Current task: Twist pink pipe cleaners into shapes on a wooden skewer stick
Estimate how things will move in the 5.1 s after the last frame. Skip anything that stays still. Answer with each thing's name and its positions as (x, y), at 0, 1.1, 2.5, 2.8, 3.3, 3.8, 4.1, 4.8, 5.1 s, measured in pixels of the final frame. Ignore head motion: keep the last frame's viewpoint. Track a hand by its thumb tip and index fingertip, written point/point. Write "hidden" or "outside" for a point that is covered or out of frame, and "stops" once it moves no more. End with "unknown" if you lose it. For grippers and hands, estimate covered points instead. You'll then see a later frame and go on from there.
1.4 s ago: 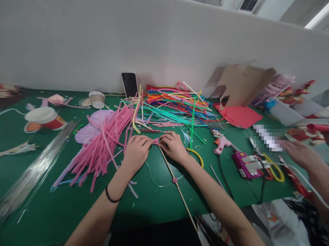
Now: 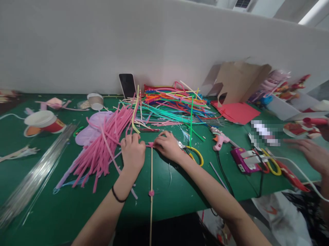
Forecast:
wooden skewer with wire loop and pink knot: (152, 193) (152, 194) (152, 189) (148, 187) (150, 188) (152, 187) (155, 187) stops
pink pipe cleaner: (151, 145) (152, 145) (149, 140) (144, 136) (147, 134) (150, 132) (152, 133) (150, 134) (148, 132)
left hand: (144, 143)/(144, 146) (151, 146)/(152, 145) (148, 133)/(154, 139) (146, 130)/(149, 133) (151, 138)/(150, 140) (155, 136)/(153, 139) (156, 138)/(154, 140) (156, 138)/(154, 139) (156, 132)/(154, 136)
right hand: (154, 146)/(154, 146) (153, 149)/(155, 149) (154, 142)/(154, 140) (149, 137)/(149, 134) (153, 136)/(153, 135) (155, 130)/(155, 133) stops

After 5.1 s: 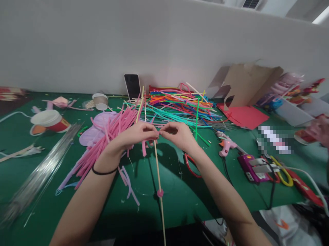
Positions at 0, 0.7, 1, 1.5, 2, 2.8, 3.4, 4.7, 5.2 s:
wooden skewer with wire loop and pink knot: (160, 193) (158, 195) (157, 195) (156, 196) (156, 196) (157, 197) (158, 196) (170, 193) (173, 194)
pink pipe cleaner: (154, 136) (156, 136) (157, 137) (157, 138) (158, 138) (155, 141) (154, 139) (163, 139) (165, 144)
left hand: (161, 136)/(159, 140) (161, 138)/(160, 139) (162, 139)/(162, 140) (163, 139)/(162, 140) (163, 140)/(163, 140) (162, 141)/(160, 135) (161, 139)/(157, 136) (159, 144)/(162, 139) (165, 153)/(165, 149)
right hand: (160, 133)/(160, 134) (161, 131)/(161, 135) (161, 134)/(163, 136) (162, 134)/(162, 138) (162, 137)/(164, 138) (161, 139)/(162, 142) (160, 138)/(160, 138) (164, 135)/(165, 138) (168, 139)/(169, 139)

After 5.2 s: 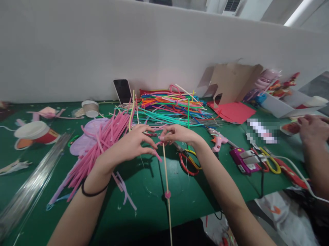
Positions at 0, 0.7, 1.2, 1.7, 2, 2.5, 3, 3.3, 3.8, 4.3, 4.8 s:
wooden skewer with wire loop and pink knot: (168, 194) (168, 195) (168, 194) (167, 194) (167, 195) (166, 195) (166, 195) (165, 196) (168, 196) (156, 192) (169, 186)
pink pipe cleaner: (158, 146) (160, 139) (157, 143) (157, 143) (156, 143) (159, 137) (154, 135) (152, 135) (155, 133) (163, 131) (156, 129)
left hand: (158, 154)/(158, 150) (153, 139)/(154, 135) (148, 144)/(149, 132) (155, 145)/(155, 135) (158, 149)/(157, 138) (156, 136)/(157, 136) (146, 128)/(147, 127) (146, 128)/(146, 128) (151, 126)/(151, 120) (161, 140)/(159, 117) (155, 135)/(154, 136)
right hand: (159, 140)/(162, 140) (161, 140)/(162, 139) (160, 139)/(161, 139) (159, 139)/(160, 139) (159, 139)/(160, 138) (159, 139)/(159, 140) (159, 137)/(156, 140) (156, 140)/(155, 144) (158, 139)/(159, 142) (161, 136)/(157, 134) (172, 130)/(163, 127)

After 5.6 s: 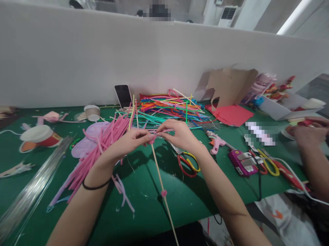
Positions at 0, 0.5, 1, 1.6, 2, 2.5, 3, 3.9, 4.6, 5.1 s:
wooden skewer with wire loop and pink knot: (163, 193) (165, 193) (160, 199) (153, 199) (148, 197) (151, 196) (155, 197) (143, 192) stops
pink pipe cleaner: (153, 137) (151, 138) (149, 139) (149, 142) (150, 141) (151, 139) (151, 141) (150, 136) stops
left hand: (156, 137)/(153, 145) (154, 136)/(152, 144) (153, 136)/(151, 144) (154, 144)/(150, 147) (149, 138)/(145, 144) (149, 137)/(147, 142) (150, 137)/(147, 143) (149, 132)/(145, 138) (148, 136)/(150, 133) (147, 138)/(149, 134)
right hand: (158, 135)/(157, 135) (155, 134)/(153, 134) (152, 137)/(150, 135) (152, 140)/(153, 141) (152, 138)/(155, 140) (152, 135)/(153, 138) (151, 138)/(155, 143) (149, 142)/(148, 137) (152, 139)/(147, 133) (152, 140)/(148, 134)

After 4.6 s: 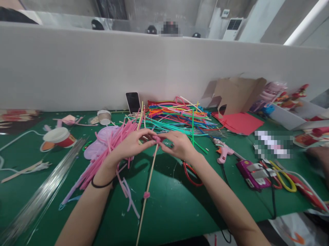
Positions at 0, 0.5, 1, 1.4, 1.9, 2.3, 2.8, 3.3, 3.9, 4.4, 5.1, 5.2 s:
wooden skewer with wire loop and pink knot: (147, 194) (149, 195) (150, 203) (140, 192) (168, 196) (167, 197) (138, 194) (139, 197) (104, 196) (102, 201) (105, 198) (105, 197)
pink pipe cleaner: (157, 139) (157, 141) (157, 148) (158, 141) (163, 142) (160, 143) (156, 137) (157, 139) (142, 151) (146, 152) (152, 152) (151, 151)
scissors with red and yellow handles: (190, 169) (190, 169) (190, 169) (190, 169) (190, 169) (190, 169) (190, 169) (190, 169) (186, 164) (179, 157) (172, 155) (173, 155)
left hand: (157, 141)/(158, 138) (155, 143)/(157, 139) (156, 147)/(157, 148) (158, 141)/(157, 135) (160, 139)/(160, 138) (163, 142)/(163, 141) (154, 133)/(157, 130) (160, 141)/(159, 136) (139, 152)/(140, 143) (144, 154)/(146, 147) (149, 157)/(153, 148) (149, 157)/(152, 149)
right hand: (160, 144)/(155, 138) (160, 145)/(156, 139) (158, 150)/(156, 149) (159, 141)/(159, 141) (167, 129)/(164, 133) (162, 137)/(160, 134) (162, 136)/(162, 137) (164, 137)/(165, 142) (192, 170)/(187, 161) (172, 161)/(171, 152) (176, 158)/(171, 150) (175, 159)/(172, 148)

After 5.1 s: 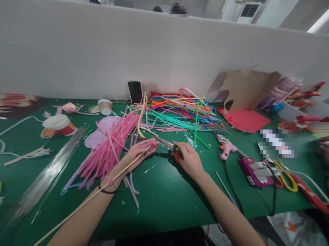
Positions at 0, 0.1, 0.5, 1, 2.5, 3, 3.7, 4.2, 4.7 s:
wooden skewer with wire loop and pink knot: (105, 187) (105, 186) (104, 184) (103, 185) (102, 187) (101, 187) (100, 186) (100, 191) (100, 192)
pink pipe cleaner: (153, 144) (153, 144) (151, 142) (152, 144) (154, 148) (154, 148) (153, 148) (155, 153) (158, 154)
scissors with red and yellow handles: (174, 148) (175, 148) (178, 146) (177, 147) (174, 148) (175, 146) (175, 144) (181, 148) (180, 157)
left hand: (151, 149)/(154, 140) (150, 149)/(153, 141) (147, 151)/(152, 138) (149, 152)/(153, 141) (154, 151)/(157, 149) (154, 151)/(157, 149) (143, 138)/(155, 147) (154, 153)/(156, 150) (155, 156)/(158, 151)
right hand: (177, 152)/(173, 143) (177, 152)/(174, 142) (180, 150)/(176, 141) (181, 151)/(173, 143) (178, 152)/(172, 140) (178, 143)/(177, 141) (177, 142)/(178, 142) (182, 148)/(185, 147) (158, 146)/(158, 148)

